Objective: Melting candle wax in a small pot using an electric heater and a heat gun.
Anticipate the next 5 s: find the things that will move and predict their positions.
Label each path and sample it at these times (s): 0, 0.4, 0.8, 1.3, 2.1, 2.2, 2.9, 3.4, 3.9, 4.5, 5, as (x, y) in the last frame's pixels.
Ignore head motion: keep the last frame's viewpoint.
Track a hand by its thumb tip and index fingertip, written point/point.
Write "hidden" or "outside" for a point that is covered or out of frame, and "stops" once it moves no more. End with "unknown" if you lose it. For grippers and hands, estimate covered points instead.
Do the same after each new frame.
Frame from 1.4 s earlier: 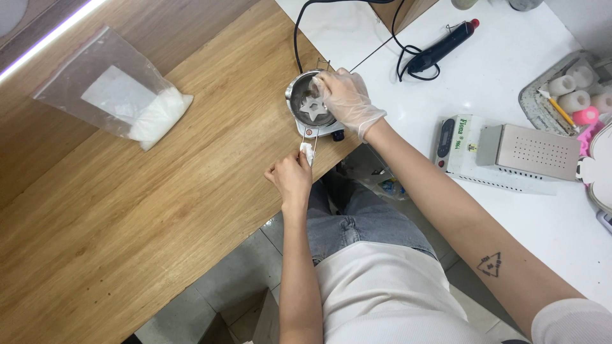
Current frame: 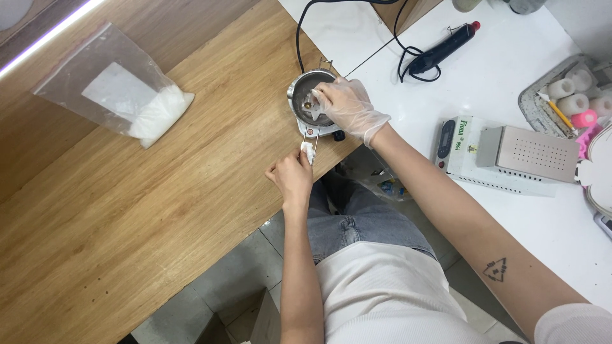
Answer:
thin gold stirring spoon: (310, 104) (322, 90) (326, 88) (313, 104) (314, 106) (318, 110) (322, 108) (319, 107) (321, 89) (333, 98) (334, 95)
right hand: (317, 94)/(319, 96) (324, 85)/(327, 92) (330, 83)/(329, 90) (326, 90)/(324, 102) (322, 97)/(324, 103) (324, 96)/(327, 107) (326, 93)/(327, 107) (326, 89)/(325, 102) (332, 78)/(329, 85) (341, 84)/(340, 97) (341, 81)/(340, 92)

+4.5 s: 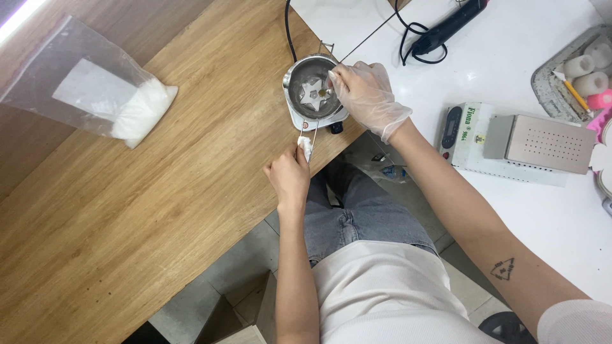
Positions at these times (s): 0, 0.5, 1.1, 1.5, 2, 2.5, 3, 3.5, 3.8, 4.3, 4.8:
thin gold stirring spoon: (326, 92) (327, 89) (320, 93) (318, 81) (308, 91) (320, 95) (324, 85) (322, 85) (315, 85) (310, 84) (309, 91)
right hand: (333, 76)/(334, 90) (333, 74)/(333, 85) (325, 77)/(326, 89) (321, 67)/(325, 80) (317, 84)/(319, 91) (325, 85)/(324, 95) (336, 76)/(334, 83) (325, 76)/(327, 81) (318, 72)/(324, 83) (313, 74)/(319, 83) (313, 76)/(320, 90)

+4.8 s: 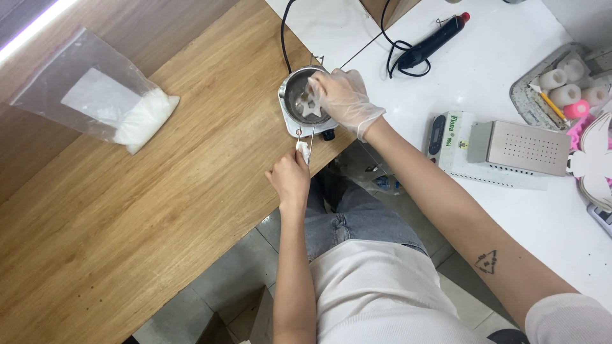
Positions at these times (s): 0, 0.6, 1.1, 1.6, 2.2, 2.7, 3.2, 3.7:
thin gold stirring spoon: (306, 96) (317, 90) (318, 104) (316, 102) (318, 103) (322, 98) (321, 106) (329, 98)
right hand: (310, 81)/(316, 95) (325, 76)/(322, 85) (324, 85)/(326, 89) (318, 94)/(324, 98) (318, 85)/(323, 95) (331, 76)/(331, 89) (327, 89)/(330, 96) (339, 95)/(335, 95)

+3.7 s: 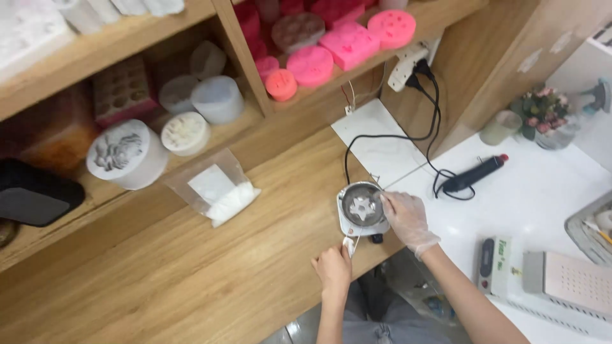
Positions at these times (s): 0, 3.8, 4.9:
crumpled white tissue: (348, 246) hidden (134, 263)
right hand: (384, 198)/(381, 197) (274, 133)/(281, 90) outside

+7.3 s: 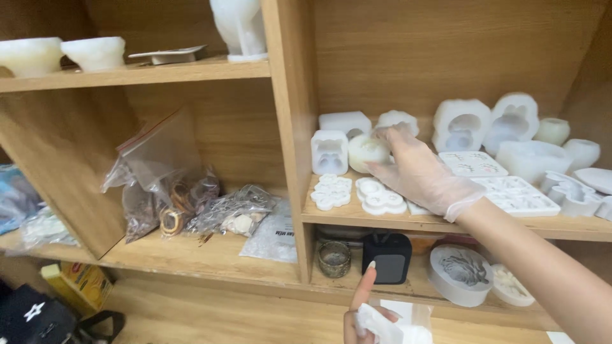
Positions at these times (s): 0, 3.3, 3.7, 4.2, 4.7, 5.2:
crumpled white tissue: (379, 325) hidden outside outside outside outside
cream round silicone mold: (367, 153) outside hidden hidden hidden hidden
right hand: (367, 162)/(379, 125) outside outside outside outside outside

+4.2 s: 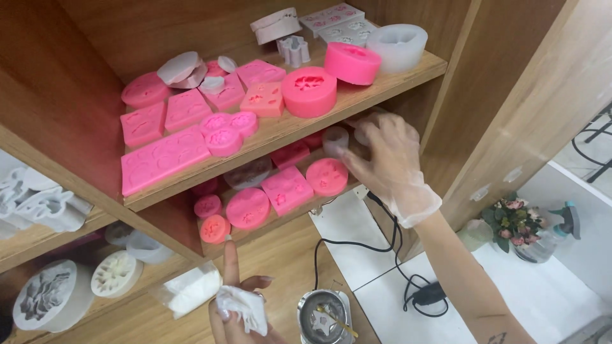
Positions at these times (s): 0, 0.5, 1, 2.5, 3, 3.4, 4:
crumpled white tissue: (243, 308) (266, 317) (303, 319) (300, 343) (325, 335) (330, 334) (326, 341)
small translucent cylindrical mold: (335, 140) (338, 147) (383, 172) (340, 142) stops
large round white silicone mold: hidden hidden (350, 118) hidden (419, 188) (440, 231) (462, 298)
left hand: (233, 293)/(242, 262) (247, 306)/(258, 310) (289, 315)/(298, 317) (273, 336)/(299, 308) (299, 325)/(319, 286) (311, 327)/(328, 294) (310, 335)/(330, 319)
right hand: (351, 143)/(360, 129) (331, 160)/(348, 136) (360, 172)/(388, 155) (351, 105)/(343, 82) (454, 186)/(423, 168) (475, 231)/(423, 212) (399, 296)/(490, 272)

